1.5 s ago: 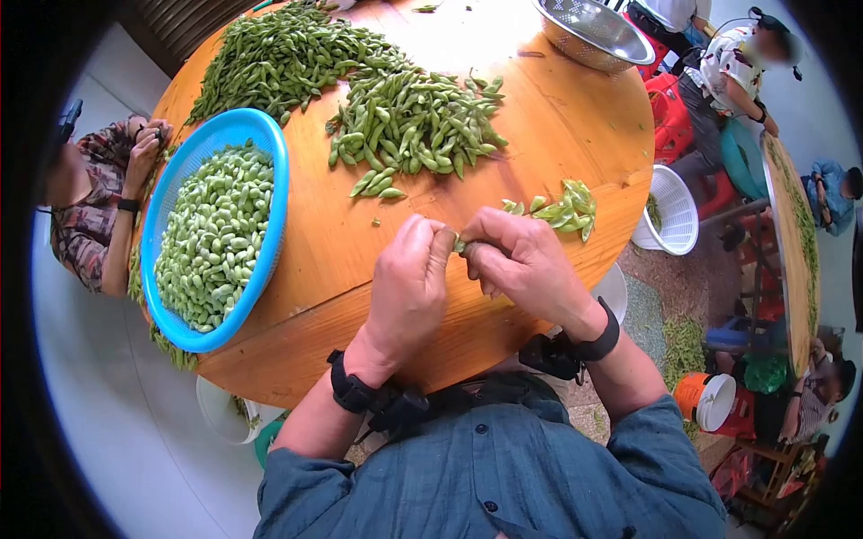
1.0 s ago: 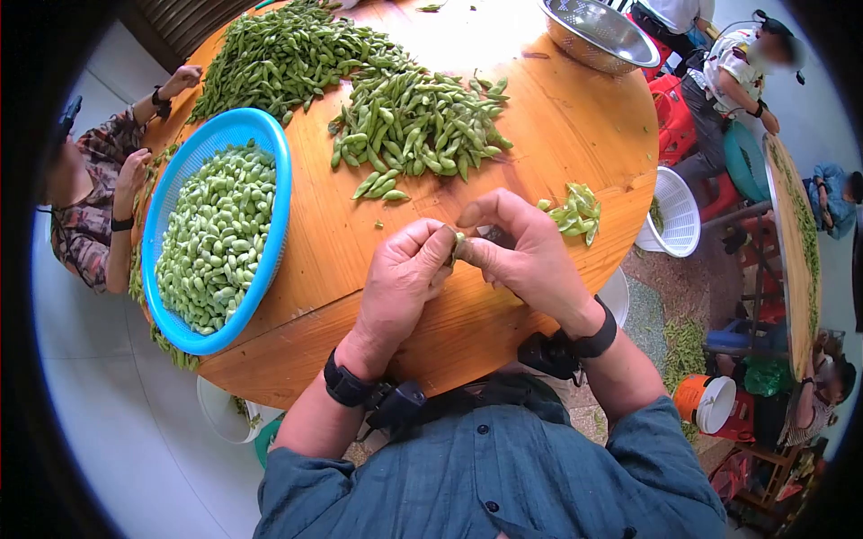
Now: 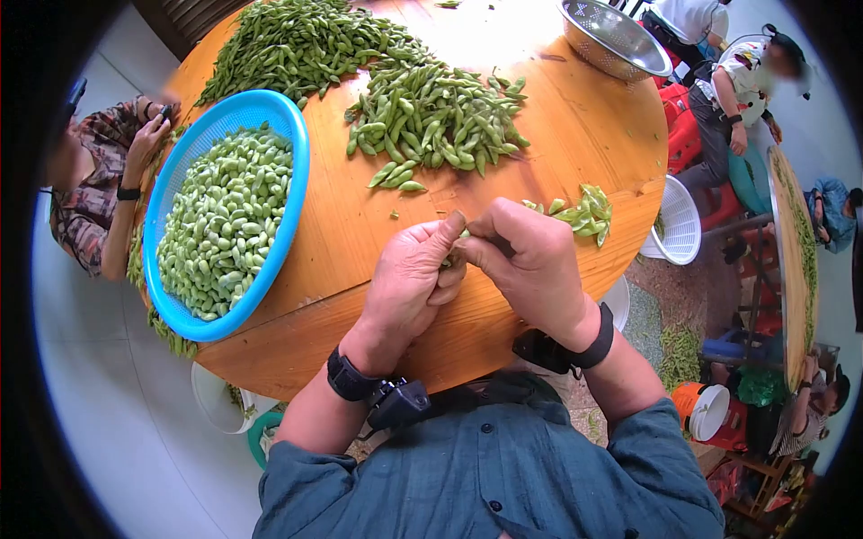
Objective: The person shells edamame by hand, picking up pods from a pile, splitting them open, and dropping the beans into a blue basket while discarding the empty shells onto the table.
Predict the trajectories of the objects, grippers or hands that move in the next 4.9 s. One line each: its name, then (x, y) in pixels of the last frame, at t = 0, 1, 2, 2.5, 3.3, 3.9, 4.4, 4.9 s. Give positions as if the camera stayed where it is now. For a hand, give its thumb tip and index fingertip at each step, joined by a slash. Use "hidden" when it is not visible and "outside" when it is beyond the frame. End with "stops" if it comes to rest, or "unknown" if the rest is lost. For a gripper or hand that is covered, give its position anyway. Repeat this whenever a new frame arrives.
green edamame pod: (456, 247) (545, 207) hidden hidden hidden hidden hidden hidden
green edamame pod: (411, 186) (411, 186) (443, 209) (494, 251) (480, 247) (488, 248) (481, 243) (475, 241)
left hand: (452, 210)/(462, 243) (222, 188)/(231, 188) (436, 186)/(447, 198) (489, 236)/(488, 244) (486, 249)/(478, 252) (486, 244)/(484, 247) (470, 234)/(472, 250) (455, 224)/(473, 244)
right hand: (465, 243)/(488, 235) (561, 217)/(560, 200) (513, 249)/(502, 236) (511, 248)/(504, 239) (506, 252)/(501, 237) (506, 250)/(501, 258) (495, 248)/(489, 256) (489, 246)/(501, 247)

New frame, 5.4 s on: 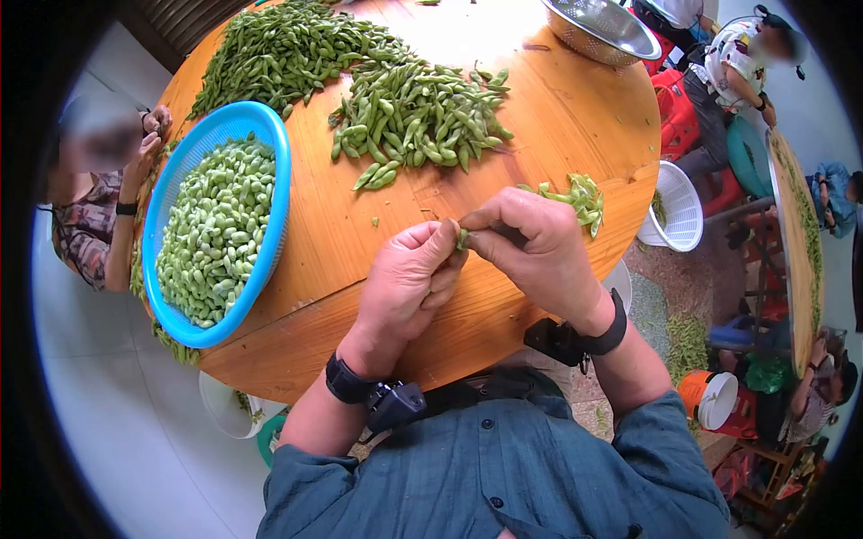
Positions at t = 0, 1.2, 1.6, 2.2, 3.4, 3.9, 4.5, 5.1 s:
small dark-handled knife: hidden hidden (497, 244) (500, 238) (523, 288) (516, 280) (517, 254) (503, 252)
green edamame pod: (383, 179) (387, 176) (408, 194) (470, 237) (475, 236) (471, 234) stops
left hand: (438, 219)/(461, 242) (387, 191)/(382, 180) (405, 203)/(397, 205) (460, 240)/(459, 243) (468, 242)/(465, 239) (459, 237)/(464, 237) (460, 231)/(466, 238) (455, 228)/(464, 238)
right hand: (475, 236)/(476, 226) (521, 232)/(510, 216) (490, 249)/(479, 234) (494, 237)/(484, 225) (493, 233)/(483, 244) (485, 228)/(478, 233) (486, 231)/(487, 213) (484, 226)/(491, 215)

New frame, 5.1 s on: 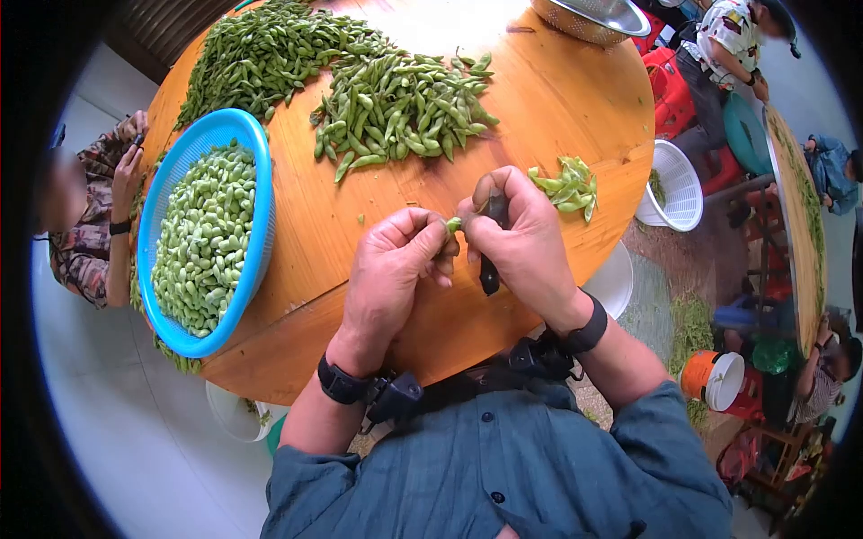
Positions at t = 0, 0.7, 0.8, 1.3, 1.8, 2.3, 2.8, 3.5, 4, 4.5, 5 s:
small dark-handled knife: (491, 243) (487, 238) (488, 236) (501, 241) (500, 252) (471, 225) (500, 219) (498, 240) (496, 254) (485, 252) (468, 224)
green edamame pod: (453, 225) (450, 220) (450, 221) (416, 218) (446, 232) (433, 236) (448, 229) hidden hidden hidden hidden
green edamame pod: hidden hidden hidden hidden hidden hidden hidden (420, 162) (451, 212) (445, 215) (445, 217)
left hand: (440, 221)/(450, 231) (449, 229)/(441, 216) (448, 230)/(443, 217) (410, 206)/(428, 204) (431, 218)/(438, 214) (421, 209)/(445, 218) (423, 214)/(439, 217) (411, 167)/(403, 156) (448, 228)/(444, 217) (446, 230)/(439, 222) (448, 230)/(439, 228)
right hand: (469, 217)/(476, 205) (457, 202)/(476, 202) (459, 202)/(477, 203) (477, 210)/(487, 198) (457, 229)/(453, 231) (447, 224)/(450, 218) (454, 218)/(447, 214) (494, 237)/(487, 228) (474, 226)/(466, 221) (464, 229)/(459, 232) (466, 224)/(463, 223)

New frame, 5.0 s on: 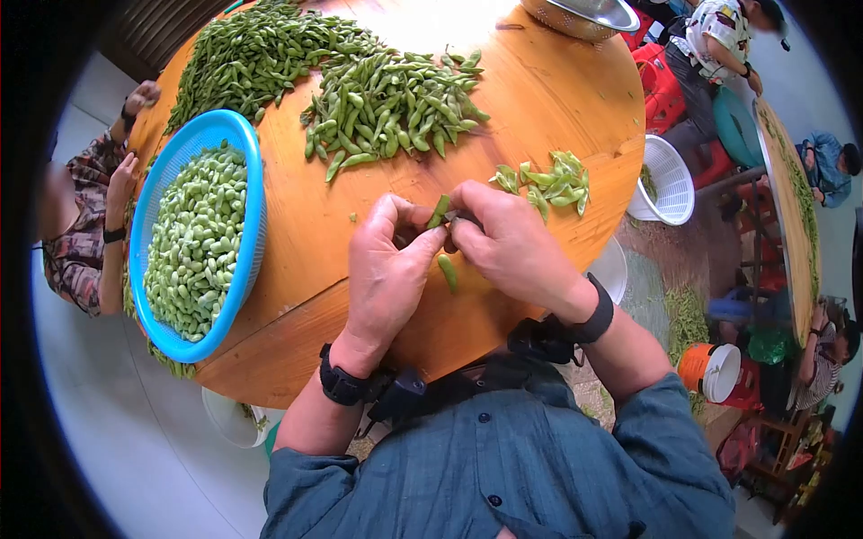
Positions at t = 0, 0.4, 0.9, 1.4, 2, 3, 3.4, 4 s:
small dark-handled knife: (461, 220) (462, 211) (469, 232) (475, 253) (469, 243) (469, 219) (470, 209) (477, 241)
green edamame pod: (438, 213) (442, 213) (447, 211) (431, 206) (416, 212) (429, 229) (429, 225) (437, 219)
left hand: (441, 226)/(432, 224) (442, 229)/(432, 224) (439, 224)/(434, 222) (413, 204)/(422, 216) (395, 202)/(419, 215) (419, 206)/(429, 224) (421, 200)/(426, 207) (433, 210)/(435, 215)
right hand: (459, 219)/(456, 219) (459, 217)/(458, 214) (460, 214)/(455, 229) (441, 211)/(437, 228) (431, 206)/(433, 229) (450, 220)/(465, 236) (448, 212)/(447, 216) (442, 208)/(440, 214)

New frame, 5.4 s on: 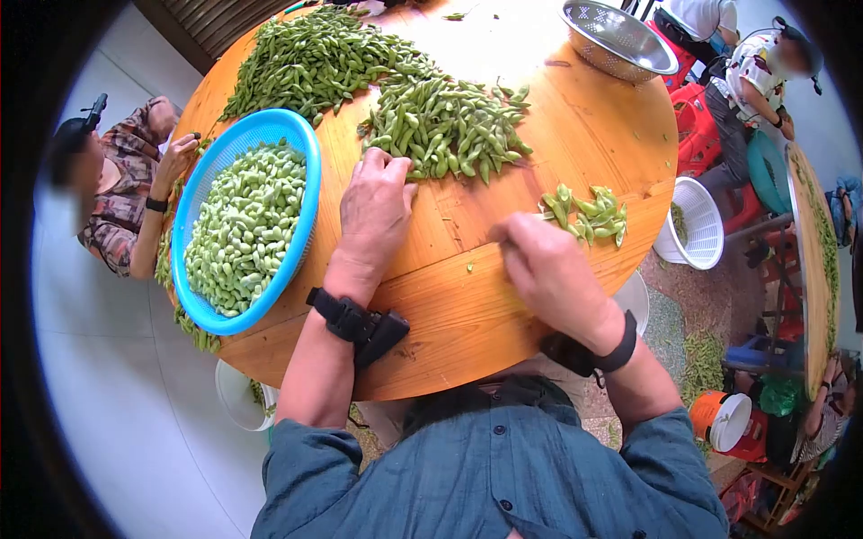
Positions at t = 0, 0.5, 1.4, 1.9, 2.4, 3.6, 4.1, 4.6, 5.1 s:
small dark-handled knife: hidden (518, 274) (506, 233) (514, 241) (510, 246) (497, 240) (504, 233) (511, 227) (539, 214)
green edamame pod: (405, 174) (484, 230) (483, 228) (486, 236) (460, 223) (474, 236) (472, 233) (486, 222) (502, 246)
left hand: (410, 184)/(408, 171) (471, 223)/(476, 230) (475, 242)/(471, 244) (483, 251)/(475, 244) (453, 217)/(468, 228) (463, 250)/(486, 232) (468, 234)/(489, 231) (473, 234)/(478, 234) (450, 217)/(451, 214)
right hand: (519, 241)/(507, 230) (497, 243)/(483, 241) (498, 232)/(493, 229) (503, 237)/(499, 239) (496, 244)/(494, 244) (479, 244)/(482, 238) (484, 237)/(493, 235) (490, 229)/(495, 222) (511, 225)/(510, 220)

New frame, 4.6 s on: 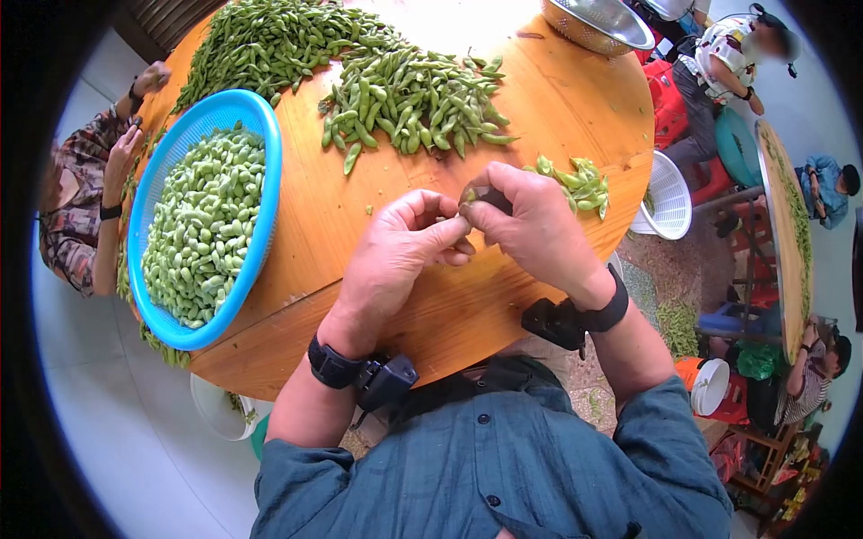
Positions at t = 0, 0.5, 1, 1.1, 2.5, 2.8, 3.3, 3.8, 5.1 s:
small dark-handled knife: (496, 202) (527, 188) hidden hidden (493, 224) (471, 218) (475, 220) hidden (486, 214)
green edamame pod: (468, 198) (487, 224) hidden hidden hidden hidden hidden hidden hidden
left hand: (456, 212)/(459, 211) (428, 195)/(429, 191) (456, 207)/(450, 206) (501, 208)/(494, 205) (459, 230)/(458, 233) (457, 233)/(443, 228) (438, 222)/(445, 227) (462, 235)/(458, 236) (434, 199)/(441, 214)
right hand: (474, 206)/(478, 198) (496, 200)/(495, 195) (507, 231)/(502, 215) (534, 206)/(540, 195) (485, 223)/(476, 211) (473, 222)/(467, 211) (476, 221)/(469, 215) (481, 231)/(476, 223) (456, 223)/(454, 219)

